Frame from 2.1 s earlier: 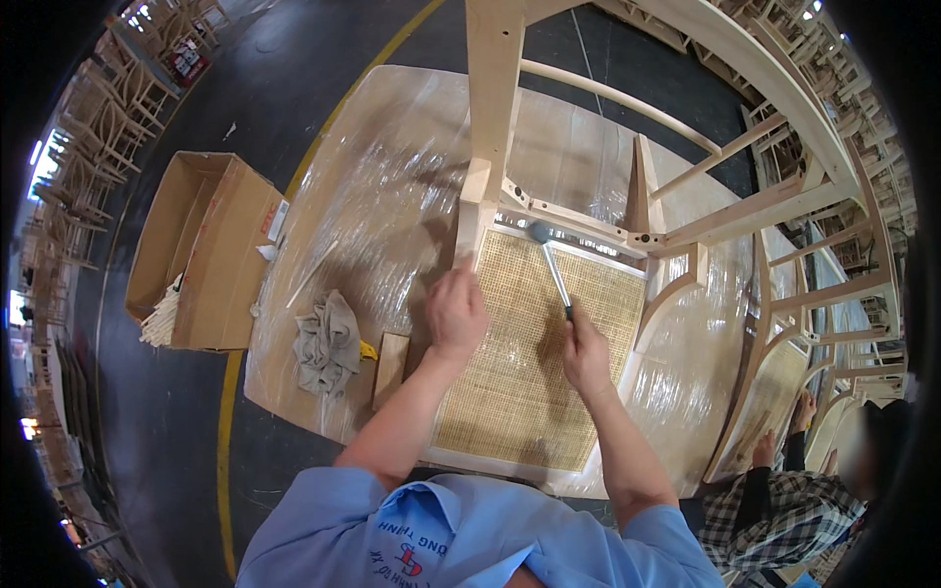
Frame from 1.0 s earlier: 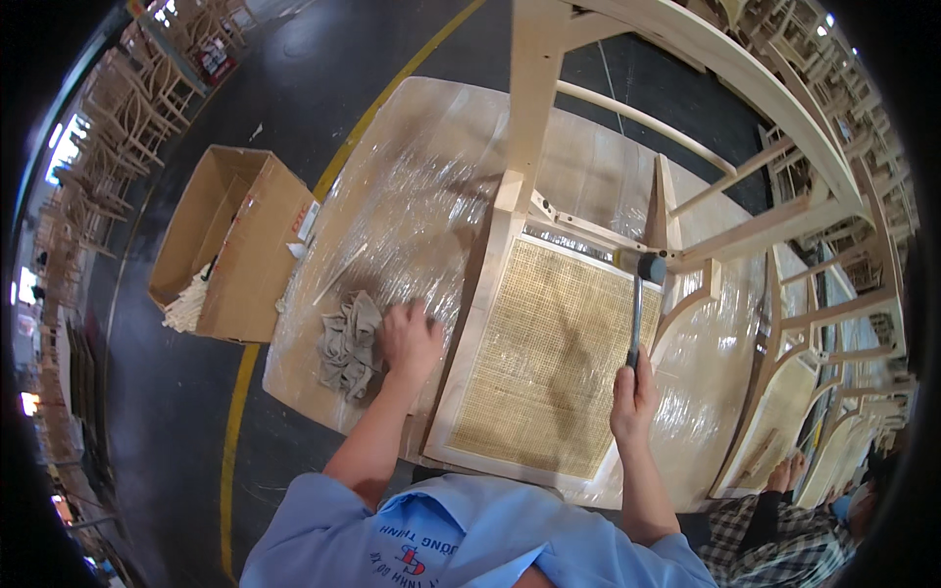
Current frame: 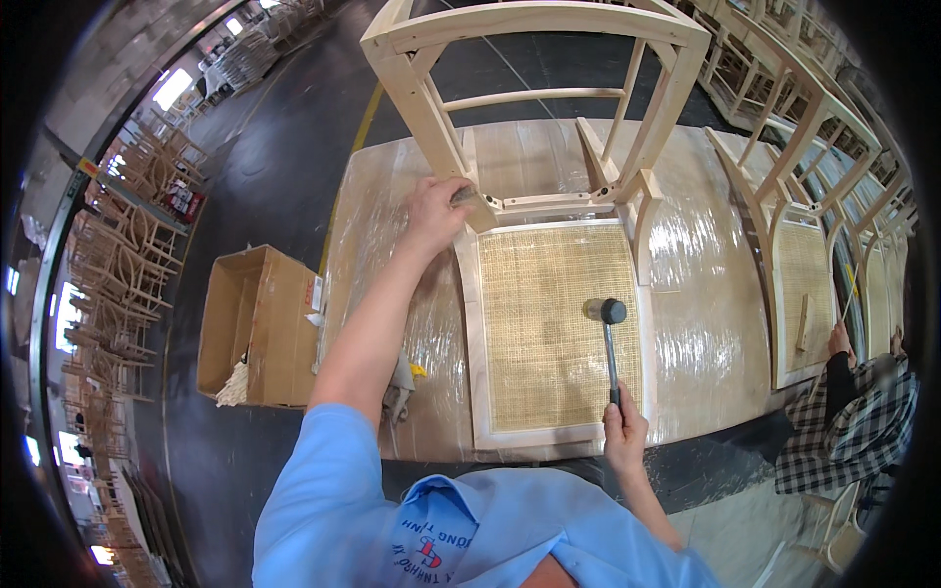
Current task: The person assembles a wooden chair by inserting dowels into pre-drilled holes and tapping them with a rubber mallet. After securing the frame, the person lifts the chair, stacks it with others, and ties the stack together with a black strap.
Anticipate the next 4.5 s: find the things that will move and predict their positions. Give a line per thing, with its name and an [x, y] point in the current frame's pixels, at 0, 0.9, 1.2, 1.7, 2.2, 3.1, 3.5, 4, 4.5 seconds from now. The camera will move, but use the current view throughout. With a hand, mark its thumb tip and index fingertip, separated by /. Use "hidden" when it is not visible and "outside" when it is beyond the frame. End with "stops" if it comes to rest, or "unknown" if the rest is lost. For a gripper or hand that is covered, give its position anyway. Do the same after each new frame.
rubber mallet: [610, 347] [540, 226] [531, 180] [522, 186] [582, 206] [569, 209] [587, 191] [565, 196] [596, 150]
small wooden block: [473, 206] [475, 212] [478, 215] [476, 217] [489, 202] [510, 212] [519, 209] [530, 207] [543, 208]
left hand: [467, 208]/[465, 182] [475, 218]/[470, 198] [479, 224]/[474, 205] [481, 226]/[474, 209] [495, 210]/[486, 196] [513, 221]/[507, 205] [517, 218]/[512, 201] [531, 215]/[526, 198] [540, 215]/[537, 199]
right hand: [611, 405]/[616, 381] [560, 296]/[562, 261] [548, 255]/[550, 213] [543, 260]/[542, 225] [589, 275]/[593, 245] [581, 257]/[587, 222] [590, 246]/[595, 210] [601, 253]/[601, 220] [620, 238]/[623, 200]

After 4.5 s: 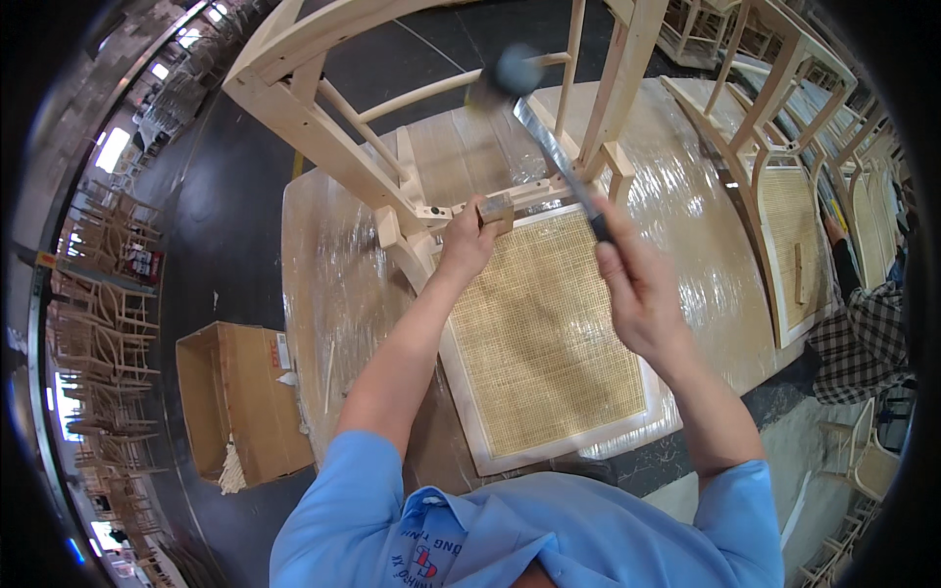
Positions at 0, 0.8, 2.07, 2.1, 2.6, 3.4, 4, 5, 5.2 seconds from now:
rubber mallet: [550, 144] [653, 119] [647, 161] [667, 141] [638, 192] [646, 194] [696, 141] [659, 181] [658, 196]
small wooden block: [497, 212] [535, 196] [585, 178] [585, 178] [593, 184] [598, 177] [598, 175] [602, 177] [600, 182]
left hand: [496, 220]/[488, 201] [540, 204]/[529, 185] [590, 187]/[580, 162] [591, 187]/[580, 162] [599, 188]/[594, 163] [590, 190]/[607, 166] [606, 199]/[597, 161] [603, 196]/[592, 162] [607, 204]/[590, 168]
right hand: [598, 254]/[595, 204] [654, 238]/[656, 193] [677, 237]/[678, 204] [678, 238]/[681, 204] [672, 254]/[673, 224] [670, 260]/[671, 232] [700, 244]/[705, 208] [685, 256]/[685, 226] [687, 269]/[688, 240]

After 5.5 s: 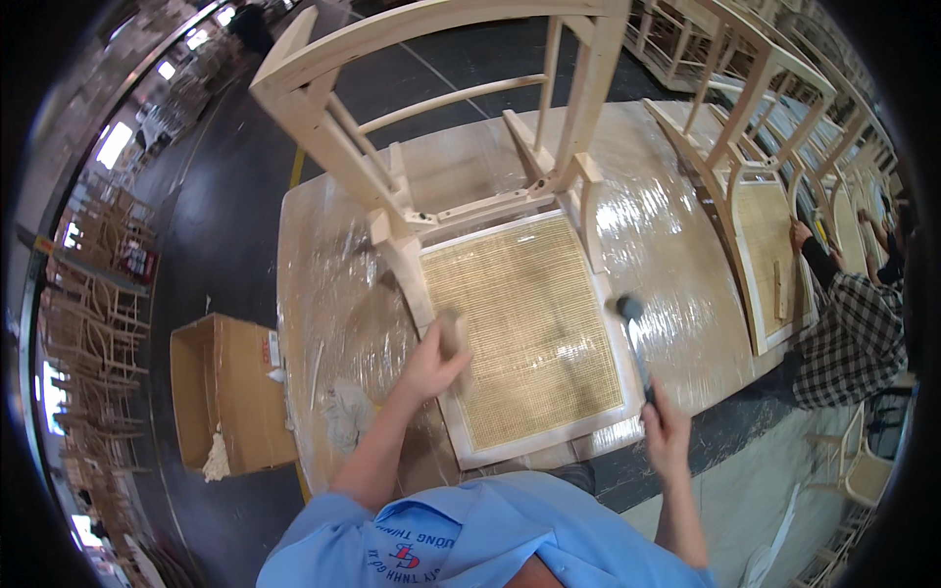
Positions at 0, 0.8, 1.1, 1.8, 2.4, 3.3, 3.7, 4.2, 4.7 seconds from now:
rubber mallet: [638, 350] [389, 339] [386, 356] stops
small wooden block: [453, 344] [343, 345] stops
grey cloth rag: hidden [384, 398] [353, 446] [536, 202] [474, 251] [465, 383] [437, 441] [380, 429] [380, 429]
left hand: [472, 350]/[456, 319] [364, 384]/[333, 368] [332, 445]/[318, 433] [403, 469]/[394, 435] [392, 452]/[382, 421] [448, 483]/[392, 455] [446, 536]/[410, 527] [449, 559]/[431, 546] [492, 533]/[478, 521]
right hand: [646, 407]/[651, 377] [409, 380]/[403, 355] [396, 442]/[388, 406] [554, 233]/[544, 200] [449, 303]/[436, 287] [454, 407]/[449, 397] [429, 498]/[404, 484] [364, 392]/[343, 357] [538, 26]/outside

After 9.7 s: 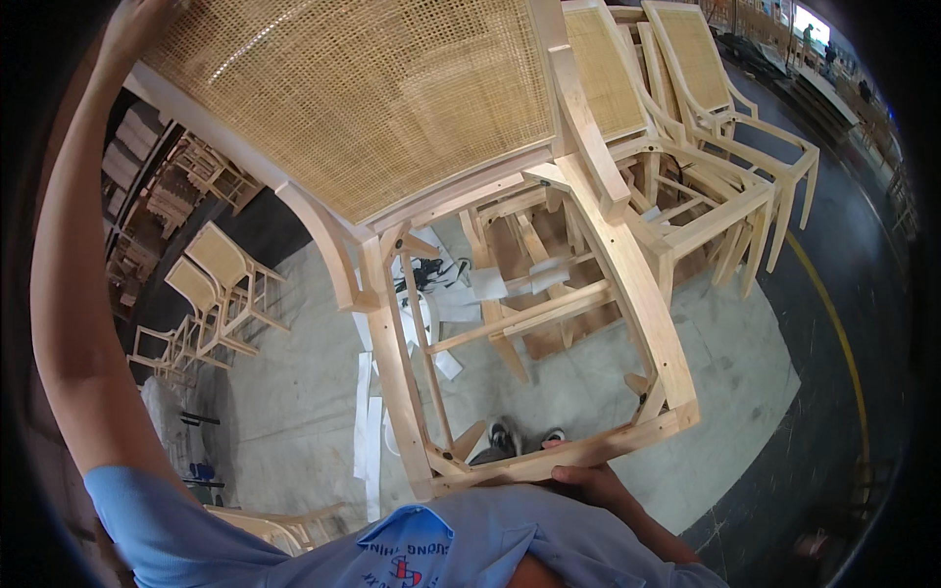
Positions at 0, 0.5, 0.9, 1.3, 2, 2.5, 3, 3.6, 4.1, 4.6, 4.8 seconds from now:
wooden chair with cane back: [463, 191] [474, 192] [479, 191] [480, 197] [475, 205] [482, 207] [491, 201] [478, 202] [475, 203] [478, 200] [483, 197]
right hand: [557, 472]/[546, 449] [534, 407]/[532, 394] [515, 365]/[516, 362] [516, 359]/[517, 356] [525, 347]/[524, 346] [546, 315]/[535, 325] [575, 295]/[567, 305] [587, 286]/[578, 292] [582, 314]/[571, 321] [510, 311]/[513, 295] [495, 292]/[504, 279]

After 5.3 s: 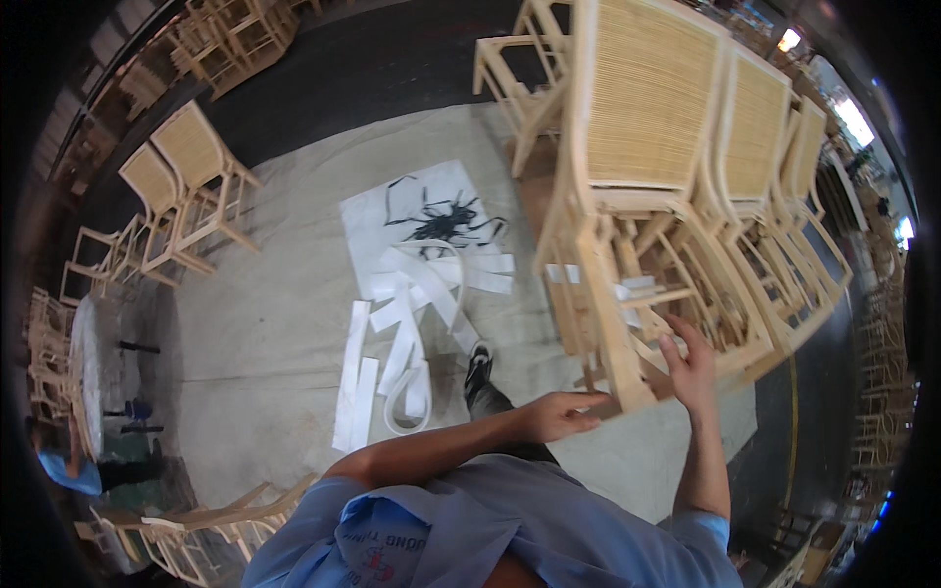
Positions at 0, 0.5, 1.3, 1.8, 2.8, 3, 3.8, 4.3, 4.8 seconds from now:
black strap: hidden hidden hidden [425, 228] [433, 232] [432, 255] [597, 537] [645, 567] [721, 510]
left hand: [593, 425]/[606, 397] [520, 310]/[532, 299] [436, 322]/[432, 326] [431, 325]/[427, 323] [432, 231]/[437, 241] [446, 245]/[450, 259] [576, 547]/[588, 541] [649, 575]/[641, 573] [741, 373]/[737, 374]
right hand: [659, 337]/[666, 318] [553, 294]/[557, 266] [467, 250]/[470, 255] [419, 235]/[420, 230] [451, 228]/[454, 217] [459, 245]/[462, 235] [624, 565]/[634, 549] [642, 573]/[646, 571] outside

